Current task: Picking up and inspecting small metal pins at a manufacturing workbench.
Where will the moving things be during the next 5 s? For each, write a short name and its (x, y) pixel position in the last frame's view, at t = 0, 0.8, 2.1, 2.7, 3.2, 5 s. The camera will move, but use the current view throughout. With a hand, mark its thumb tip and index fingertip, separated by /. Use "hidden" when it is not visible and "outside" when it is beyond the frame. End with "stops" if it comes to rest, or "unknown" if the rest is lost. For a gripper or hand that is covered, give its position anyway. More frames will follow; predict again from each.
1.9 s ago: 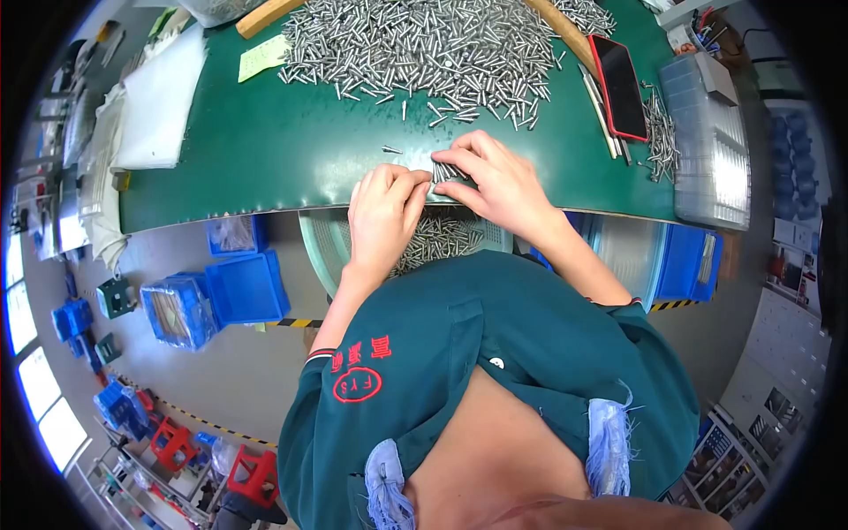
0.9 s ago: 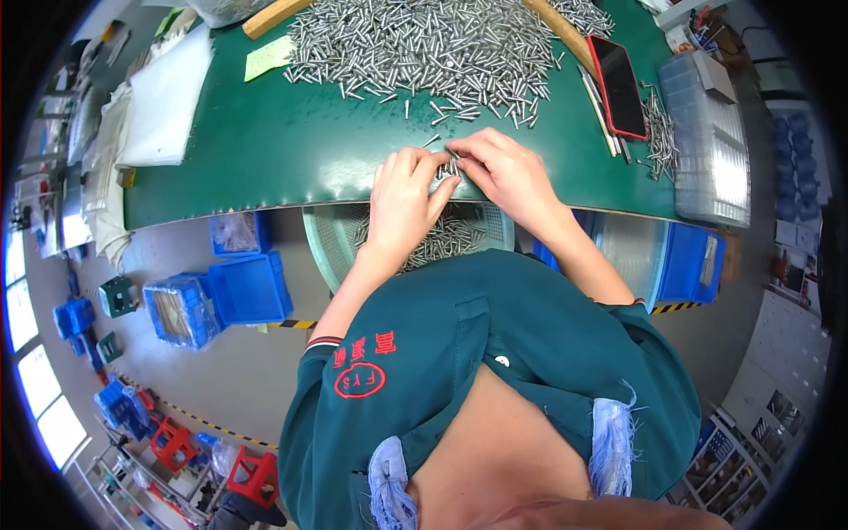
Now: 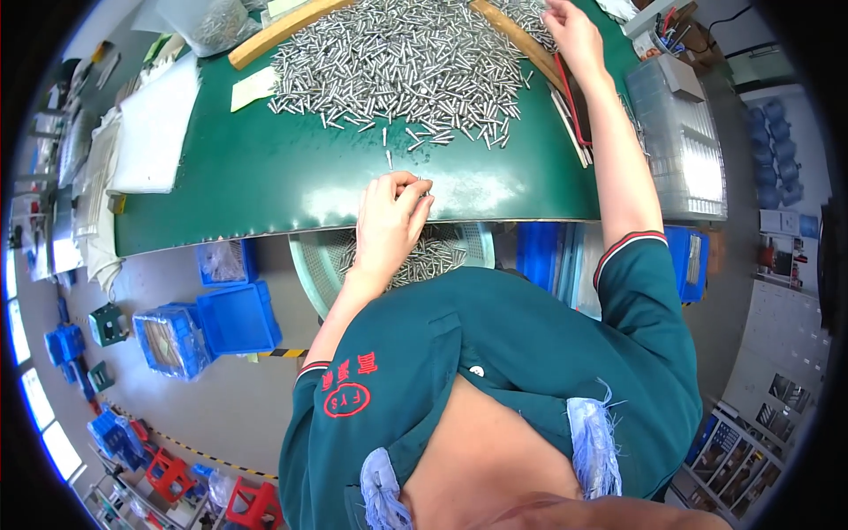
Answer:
bunch of small metal pins: hidden (428, 185) (426, 225) (424, 230) (429, 242) hidden
left hand: (428, 203)/(426, 187) (394, 192)/(386, 185) (424, 226)/(441, 230) (423, 236)/(436, 237) (428, 249)/(435, 243) (401, 176)/(406, 161)
right hand: (542, 13)/(550, 1) (430, 204)/(424, 176) (439, 230)/(423, 202) (439, 235)/(420, 197) (426, 231)/(415, 223) (423, 198)/(421, 173)

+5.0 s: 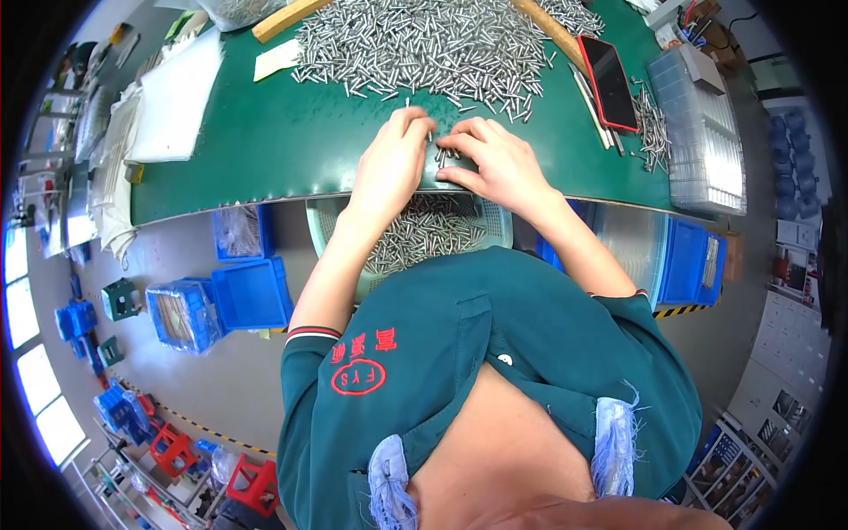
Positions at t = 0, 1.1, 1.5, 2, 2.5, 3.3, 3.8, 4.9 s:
bunch of small metal pins: (447, 155) (460, 162) (445, 196) (449, 191) (452, 191) (459, 194) (443, 222) hidden
left hand: (426, 147)/(432, 133) (439, 183)/(439, 172) (426, 190)/(452, 199) (447, 195)/(462, 198) (445, 197)/(464, 197) (443, 210)/(455, 205) (373, 168)/(385, 153) (429, 152)/(426, 125)
right hand: (447, 171)/(446, 145) (453, 173)/(456, 151) (450, 203)/(447, 186) (465, 197)/(448, 175) (465, 197)/(452, 164) (460, 177)/(446, 184) (442, 207)/(429, 213) (460, 155)/(451, 137)

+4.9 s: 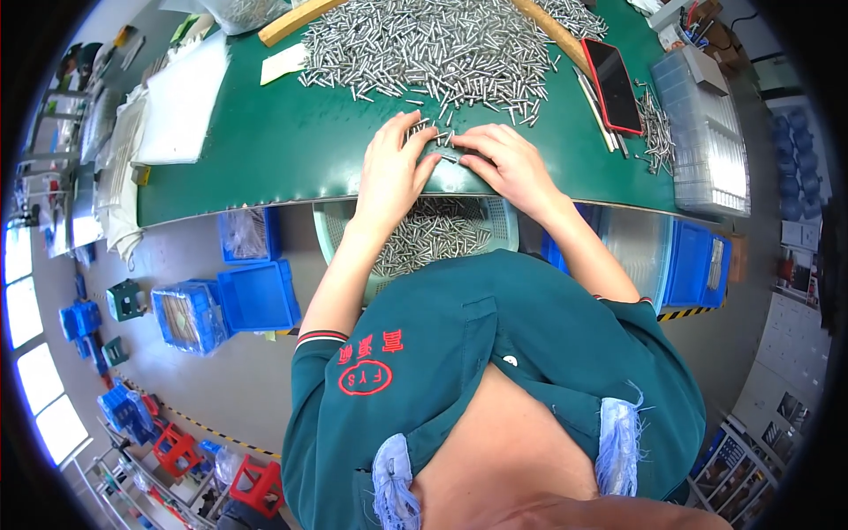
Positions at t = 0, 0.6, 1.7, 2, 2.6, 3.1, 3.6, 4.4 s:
bunch of small metal pins: (441, 140) (443, 143) (440, 157) (440, 153) (444, 167) (442, 172) (440, 167) hidden
left hand: (435, 156)/(432, 130) (433, 158)/(433, 143) (430, 173)/(423, 155) (430, 168)/(425, 155) (433, 176)/(433, 164) (441, 192)/(449, 173) (428, 181)/(423, 160) (462, 178)/(461, 165)
right hand: (465, 159)/(456, 142) (465, 156)/(456, 140) (447, 173)/(441, 146) (452, 169)/(447, 145) (455, 175)/(455, 159) (472, 165)/(464, 150) (447, 183)/(448, 156) (558, 13)/(557, 12)

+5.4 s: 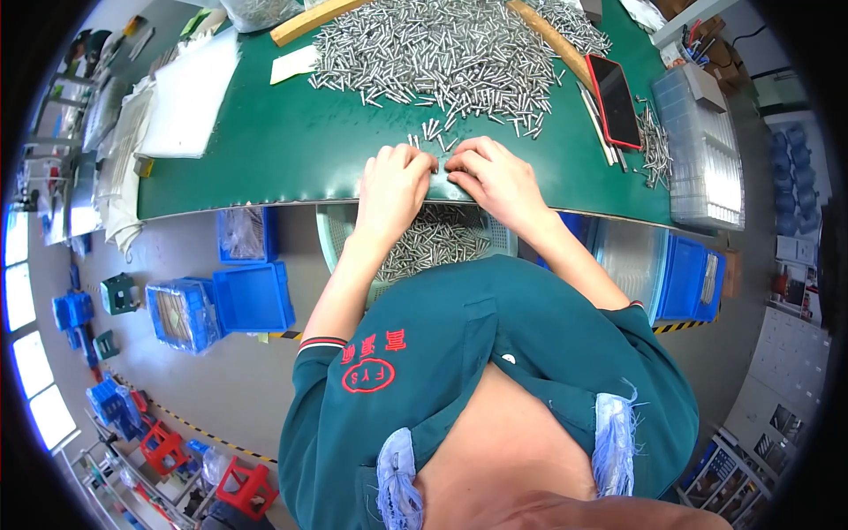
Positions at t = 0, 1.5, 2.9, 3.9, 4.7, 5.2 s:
bunch of small metal pins: (441, 168) (459, 212) (457, 204) (469, 193) (460, 199) (450, 212)
left hand: (426, 172)/(429, 163) (441, 204)/(462, 209) (457, 209)/(471, 209) (432, 203)/(440, 210) (416, 195)/(421, 188) (437, 217)/(454, 225)
right hand: (452, 180)/(456, 168) (462, 216)/(456, 201) (462, 211)/(450, 179) (471, 177)/(455, 179) (462, 184)/(447, 189) (457, 218)/(445, 197)

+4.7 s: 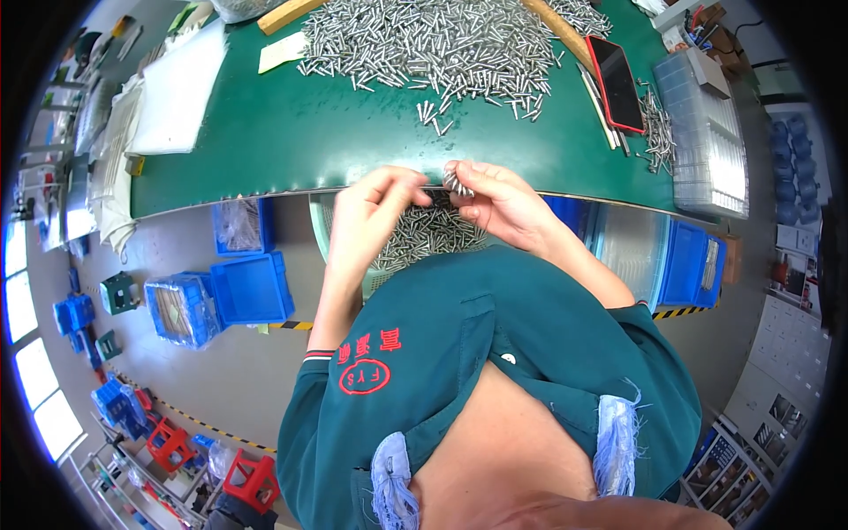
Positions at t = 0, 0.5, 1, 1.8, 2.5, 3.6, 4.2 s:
bunch of small metal pins: (457, 184) (447, 199) (444, 197) (443, 197) (438, 197) hidden hidden
left hand: (411, 182)/(417, 173) (433, 204)/(451, 212) (431, 203)/(449, 210) (432, 208)/(437, 200) (430, 211)/(431, 199) (403, 200)/(412, 191) (434, 204)/(445, 197)
right hand: (459, 168)/(444, 174) (454, 204)/(441, 182) (450, 205)/(437, 173) (446, 205)/(435, 168) (444, 205)/(431, 174) (438, 226)/(421, 177) (438, 200)/(433, 145)

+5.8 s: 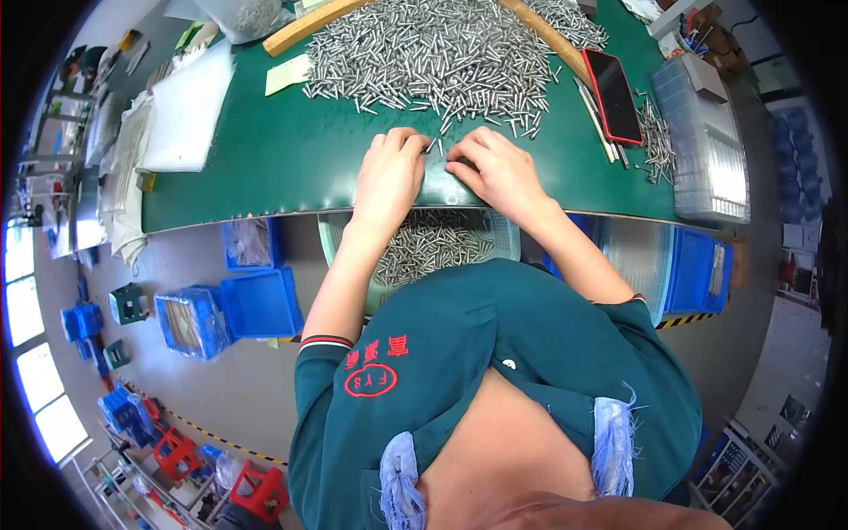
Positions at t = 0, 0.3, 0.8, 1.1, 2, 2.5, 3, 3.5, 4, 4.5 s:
bunch of small metal pins: (435, 146) (439, 169) (442, 181) (440, 182) (451, 209) (451, 206) (452, 206) (452, 207) (472, 186) hidden
left hand: (418, 157)/(425, 140) (420, 182)/(424, 164) (430, 194)/(434, 183) (422, 202)/(425, 190) (437, 210)/(457, 212) (450, 208)/(466, 218) (449, 212)/(464, 219) (449, 213)/(461, 220) (413, 198)/(420, 205) (408, 169)/(411, 148)
right hand: (454, 166)/(453, 155) (459, 174)/(452, 160) (455, 188)/(449, 167) (443, 197)/(436, 169) (454, 216)/(452, 201) (466, 215)/(451, 194) (465, 213)/(449, 170) (461, 209)/(446, 178) (475, 174)/(459, 176) (453, 182)/(445, 172)

